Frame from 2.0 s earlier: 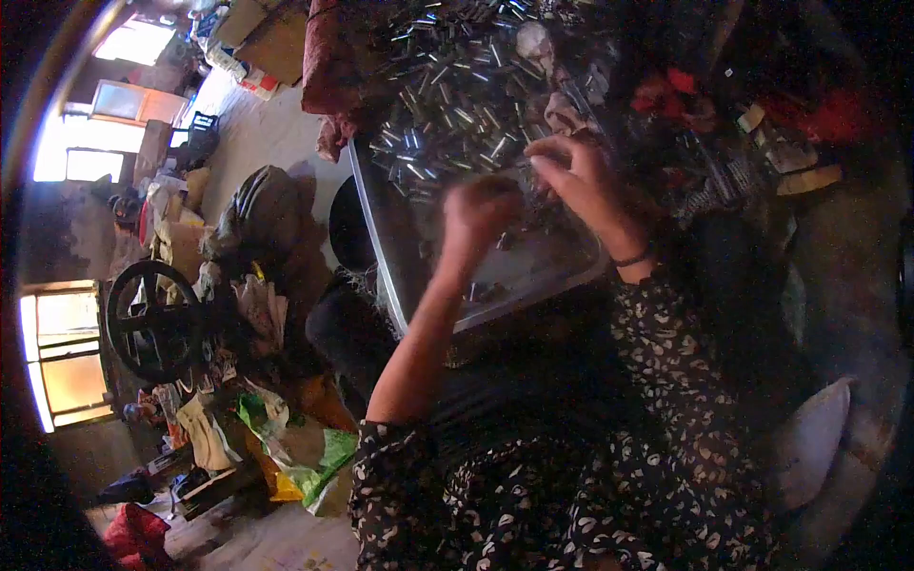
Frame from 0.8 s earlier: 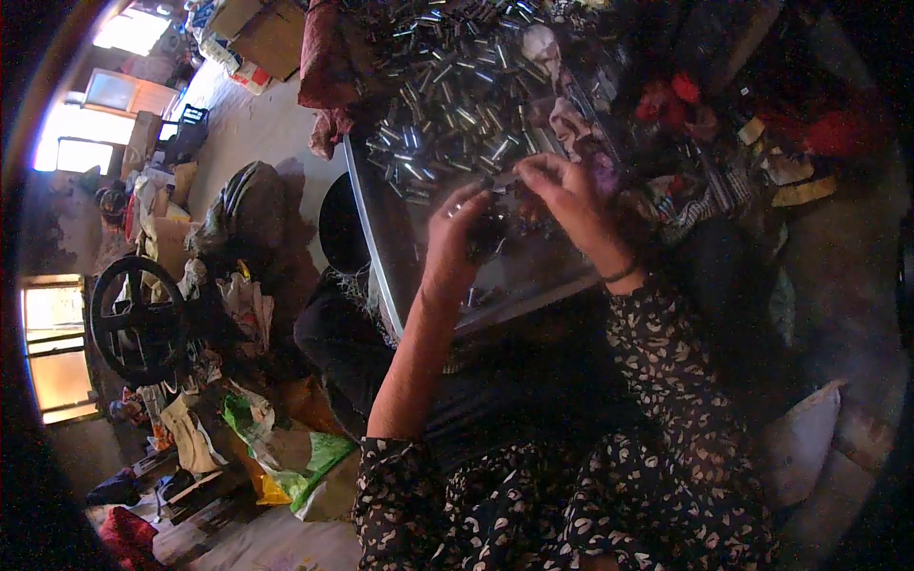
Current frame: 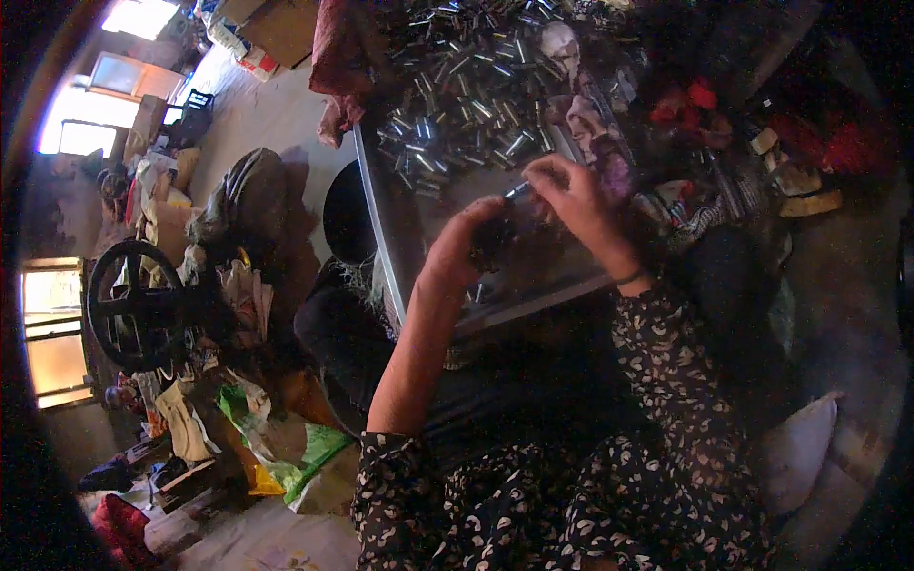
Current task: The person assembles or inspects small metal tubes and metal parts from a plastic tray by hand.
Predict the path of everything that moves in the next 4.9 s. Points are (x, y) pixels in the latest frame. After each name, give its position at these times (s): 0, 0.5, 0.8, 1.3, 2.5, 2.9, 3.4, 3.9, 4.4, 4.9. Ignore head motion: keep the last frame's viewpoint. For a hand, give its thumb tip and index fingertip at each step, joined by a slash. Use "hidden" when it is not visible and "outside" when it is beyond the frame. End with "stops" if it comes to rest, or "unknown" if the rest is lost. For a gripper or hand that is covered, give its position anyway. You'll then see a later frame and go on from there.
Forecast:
black press handwheel with red cloth: (820, 111) (820, 111) (820, 111) (820, 111) (820, 111) (820, 111) (820, 111) (821, 108) (838, 118) (850, 132)
small shiny metal tube: (514, 191) (511, 199) (513, 199) (509, 201) hidden (526, 175) (598, 179) hidden hidden hidden
small shiny metal tube: (469, 213) (471, 216) (475, 216) (475, 215) hidden (486, 195) hidden hidden hidden hidden
left hand: (491, 199)/(508, 202) (492, 207)/(507, 206) (503, 207)/(510, 206) (504, 207)/(508, 208) (323, 208)/(333, 206) (509, 188)/(520, 190) (589, 184)/(591, 190) (587, 132)/(590, 127) (583, 119)/(587, 119) (606, 111)/(608, 108)
right hand: (530, 175)/(529, 172) (519, 186)/(523, 186) (524, 178)/(520, 186) (518, 185)/(515, 192) (530, 189)/(525, 194) (671, 169)/(673, 140) unknown

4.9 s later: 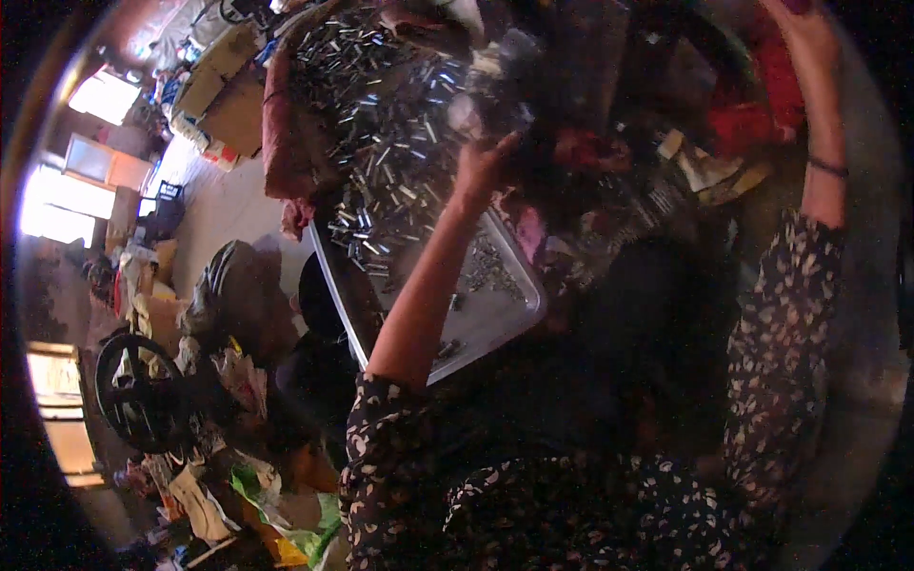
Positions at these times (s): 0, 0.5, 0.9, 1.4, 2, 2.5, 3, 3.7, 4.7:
black press handwheel with red cloth: (743, 71) (709, 91) (687, 109) stops
left hand: (505, 145)/(509, 141) (457, 152)/(468, 159) (386, 273)/(391, 261) (374, 285)/(387, 279) (418, 268)/(416, 254) (439, 257)/(435, 237) (437, 260)/(441, 253) (429, 269)/(430, 262) (427, 273)/(429, 268)
right hand: outside (691, 104)/(702, 79) (457, 251)/(452, 242) (439, 237)/(441, 234) (453, 245)/(452, 231) (454, 243)/(449, 227) (459, 238)/(456, 226) (459, 252)/(447, 245) (450, 253)/(444, 241)

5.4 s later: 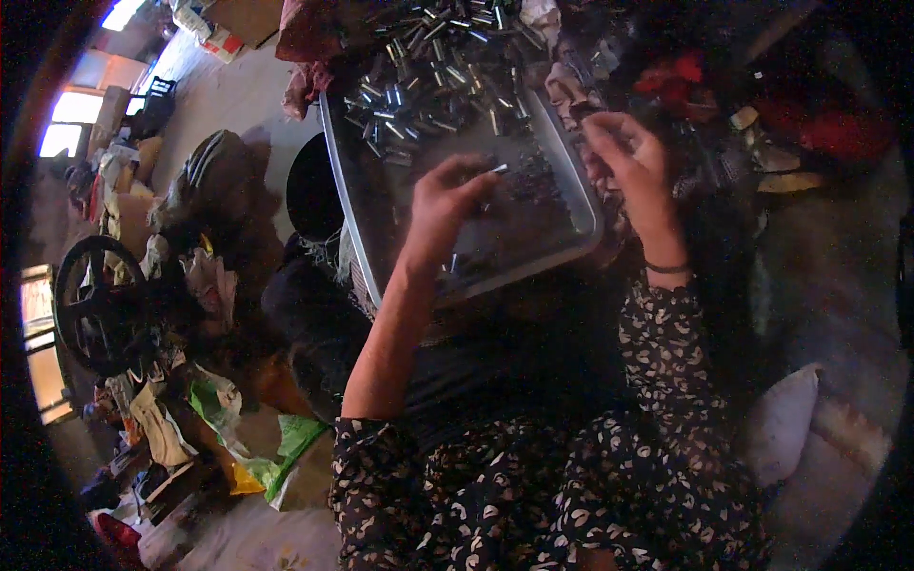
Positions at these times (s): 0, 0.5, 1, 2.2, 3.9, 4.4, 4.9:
small shiny metal tube: (498, 170) (496, 175) hidden (518, 187) (517, 178) (520, 178) (525, 181)
left hand: (491, 177)/(488, 168) (487, 181)/(487, 178) (493, 186)/(491, 185) (510, 195)/(508, 182) (511, 185)/(503, 169) (511, 186)/(505, 176) (512, 189)/(511, 181)
right hand: (587, 129)/(585, 124) (665, 105)/(667, 104) (660, 100)/(666, 103) (656, 92)/(656, 97) (546, 159)/(542, 158) (533, 168)/(533, 164) (546, 164)/(540, 165)

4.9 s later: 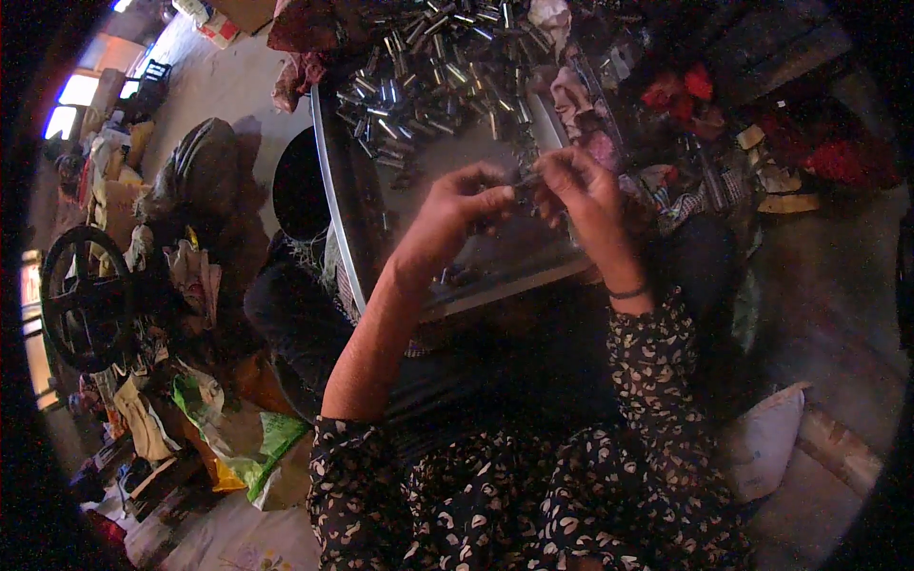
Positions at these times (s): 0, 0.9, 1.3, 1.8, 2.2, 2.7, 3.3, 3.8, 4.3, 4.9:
small shiny metal tube: (523, 181) (544, 191) (524, 190) (535, 184) (543, 179) (554, 173) (555, 173) (552, 175) hidden hidden
small shiny metal tube: hidden hidden hidden (520, 336) (535, 393) (540, 393) (538, 394) (539, 395) (515, 421) (522, 416)
left hand: (509, 189)/(507, 181) (530, 196)/(526, 201) (515, 199)/(512, 191) (539, 351)/(535, 273) (556, 369)/(563, 315) (555, 371)/(565, 323) (554, 371)/(566, 330) (555, 371)/(567, 331) (535, 400)/(547, 346) (535, 399)/(552, 349)
right hand: (546, 165)/(539, 165) (552, 173)/(549, 171) (545, 171)/(547, 171) (576, 161)/(576, 162) (566, 159)/(569, 158) (564, 158)/(565, 156) (563, 157)/(562, 155) (552, 171)/(562, 163) (573, 394)/(555, 385) (567, 404)/(553, 397)

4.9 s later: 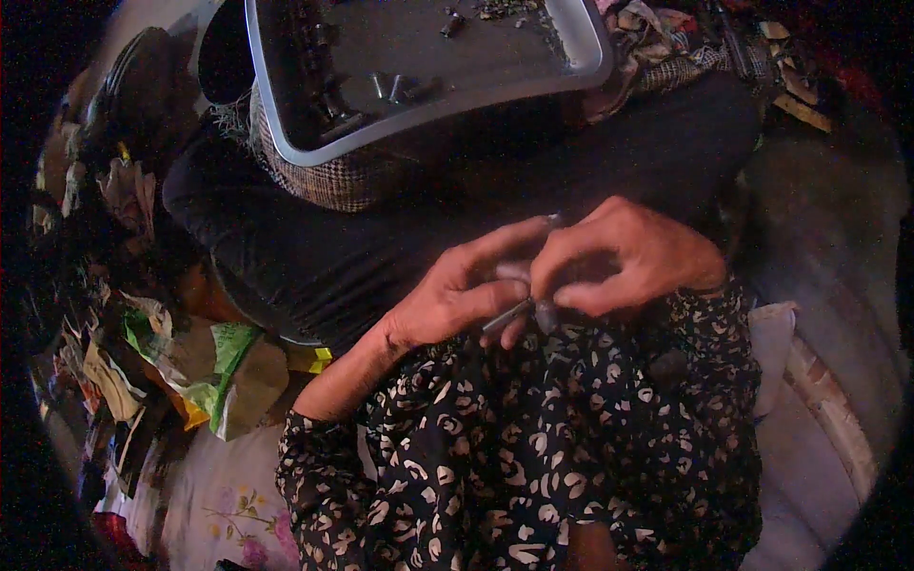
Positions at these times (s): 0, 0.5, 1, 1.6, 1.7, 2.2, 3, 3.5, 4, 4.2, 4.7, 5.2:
small shiny metal tube: hidden hidden hidden hidden hidden hidden (554, 193) (557, 163) (554, 141) (580, 121) (626, 4) hidden
left hand: (524, 293)/(543, 225) (521, 292)/(537, 231) (515, 295)/(537, 229) (518, 297)/(536, 232) (520, 297)/(534, 231) (511, 299)/(532, 230) (539, 211)/(541, 195) (542, 180)/(540, 169) (543, 159)/(540, 152) (554, 136)/(547, 135) (611, 5)/(596, 9) outside
right hand: (571, 304)/(551, 293) (567, 306)/(549, 297) (576, 310)/(554, 298) (567, 316)/(549, 306) (567, 314)/(550, 306) (577, 319)/(558, 311) (572, 173)/(560, 175) (587, 143)/(568, 144) (585, 124)/(567, 127) (619, 110)/(620, 93) unknown

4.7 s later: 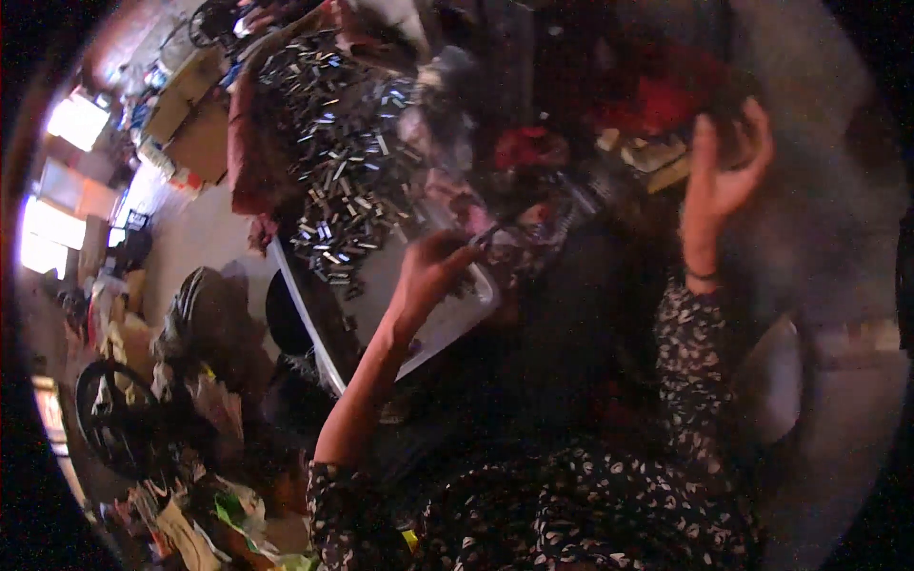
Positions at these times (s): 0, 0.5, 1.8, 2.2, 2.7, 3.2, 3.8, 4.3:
black press handwheel with red cloth: (678, 64) (668, 51) (697, 74) (588, 101) stops
left hand: (472, 247)/(473, 248) (432, 171)/(443, 178) (477, 142)/(476, 145) (344, 239)/(352, 228) (406, 302)/(402, 290) (406, 305)/(404, 300) (378, 298)/(380, 292) (398, 304)/(396, 296)
right hand: (695, 117)/(737, 101) (681, 41)/(720, 37) (712, 49)/(729, 41) (423, 236)/(419, 225) (403, 237)/(408, 226) (408, 263)/(405, 249) (401, 273)/(395, 268) (392, 276)/(394, 275)

